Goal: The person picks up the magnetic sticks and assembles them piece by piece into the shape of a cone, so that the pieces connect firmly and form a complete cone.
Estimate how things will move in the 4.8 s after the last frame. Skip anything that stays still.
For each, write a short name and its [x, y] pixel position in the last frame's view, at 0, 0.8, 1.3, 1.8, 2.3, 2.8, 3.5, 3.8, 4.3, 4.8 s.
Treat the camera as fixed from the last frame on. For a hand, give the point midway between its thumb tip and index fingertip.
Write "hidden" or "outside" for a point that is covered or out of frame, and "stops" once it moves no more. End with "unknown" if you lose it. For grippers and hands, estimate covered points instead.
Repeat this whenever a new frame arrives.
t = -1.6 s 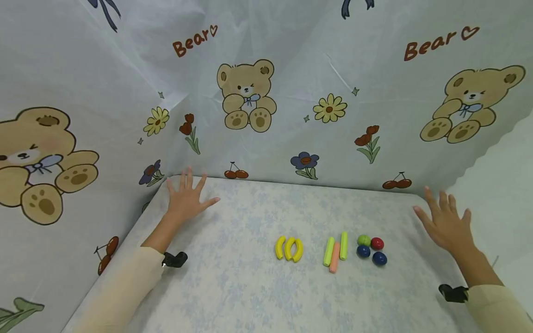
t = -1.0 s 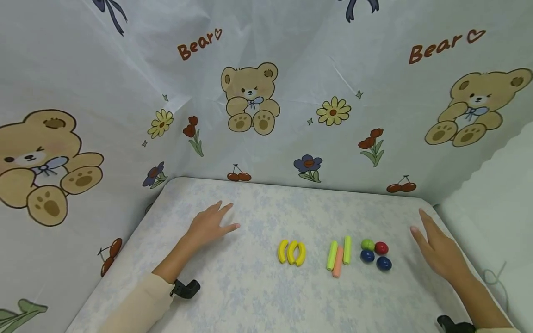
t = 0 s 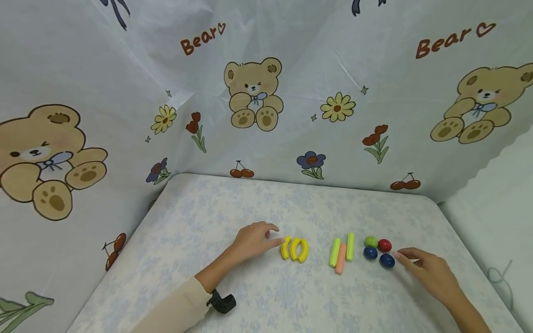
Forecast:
yellow curved magnetic stick: [284, 248] [285, 246] [282, 245] [275, 248] [274, 250] [271, 256] [273, 262] [274, 263] [276, 266] [275, 270]
blue magnetic ball: [387, 261] [386, 260] [386, 261] [383, 264] [361, 268] [339, 268] [312, 264] [308, 263] [301, 263] [296, 262]
left hand: [284, 238] [291, 246] [288, 247] [283, 248] [283, 247] [282, 256] [285, 263] [286, 263] [288, 267] [288, 269]
right hand: [402, 254] [393, 262] [390, 263] [388, 264] [364, 269] [340, 270] [313, 266] [308, 266] [302, 264] [298, 265]

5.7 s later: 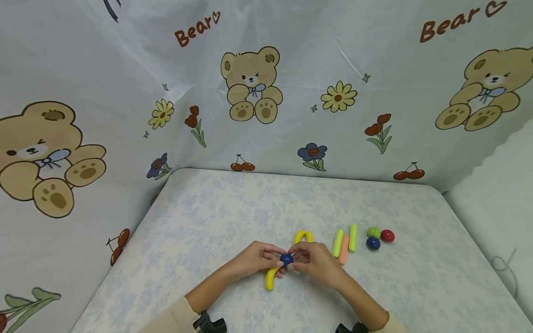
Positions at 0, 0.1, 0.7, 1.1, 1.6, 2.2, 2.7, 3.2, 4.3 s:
yellow curved magnetic stick: [310, 238] [310, 238] [310, 238] [308, 245] [307, 244] [312, 241] [312, 250] [307, 260] [304, 264]
right hand: [292, 261] [295, 257] [317, 242] [313, 242] [312, 243] [314, 240] [315, 248] [309, 259] [304, 263]

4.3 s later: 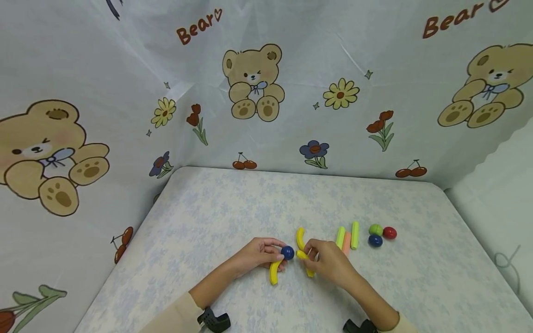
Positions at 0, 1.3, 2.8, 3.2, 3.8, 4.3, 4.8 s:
yellow curved magnetic stick: [274, 270] [270, 284] [266, 288] [269, 288] stops
yellow curved magnetic stick: [308, 262] [297, 266] [290, 263] [287, 259] stops
blue magnetic ball: [287, 253] [280, 262] [270, 263] stops
left hand: [289, 253] [290, 264] [279, 265] [277, 266] [276, 259] [283, 256] [287, 260]
right hand: [307, 260] [301, 269] [374, 246] [385, 244] [378, 246] [376, 249] [375, 251]

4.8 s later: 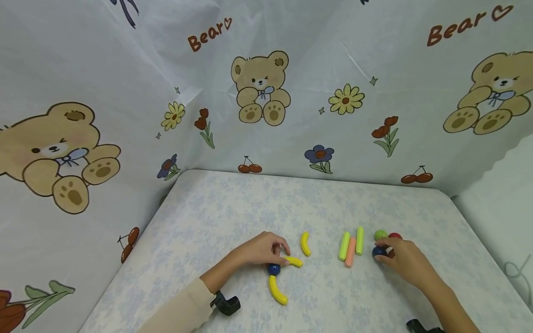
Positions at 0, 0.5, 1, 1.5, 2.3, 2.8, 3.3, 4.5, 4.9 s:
yellow curved magnetic stick: [276, 291] [281, 293] [280, 292] [280, 292] [283, 289] [285, 288] [286, 288] [287, 294] [285, 293]
yellow curved magnetic stick: [291, 260] [287, 256] [285, 255] [282, 256] [281, 251] [279, 251] [279, 251] [278, 258] [276, 258]
blue magnetic ball: [380, 253] [372, 248] [355, 249] [335, 254] [313, 251] [305, 247] [300, 247] [297, 251] [293, 251]
right hand: [380, 255] [372, 250] [357, 250] [338, 256] [314, 252] [306, 249] [300, 248] [298, 254] [303, 249]

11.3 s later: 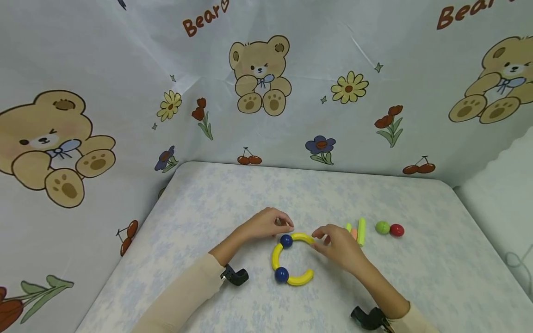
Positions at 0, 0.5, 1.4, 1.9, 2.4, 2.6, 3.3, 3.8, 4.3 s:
yellow curved magnetic stick: [301, 280] [301, 279] [313, 264] [314, 258] stops
yellow curved magnetic stick: [276, 255] [276, 255] [284, 273] [292, 281] stops
yellow curved magnetic stick: [304, 238] [305, 237] [284, 237] [284, 245] stops
blue magnetic ball: [281, 275] [282, 275] [304, 278] [313, 278] stops
blue magnetic ball: [286, 240] [285, 241] [277, 253] [279, 263] stops
left hand: [297, 232] [307, 237] [290, 240] [290, 247] stops
right hand: [316, 244] [306, 278] [311, 264] [312, 263] [312, 258] [313, 257] [358, 217] [399, 210] [401, 225]

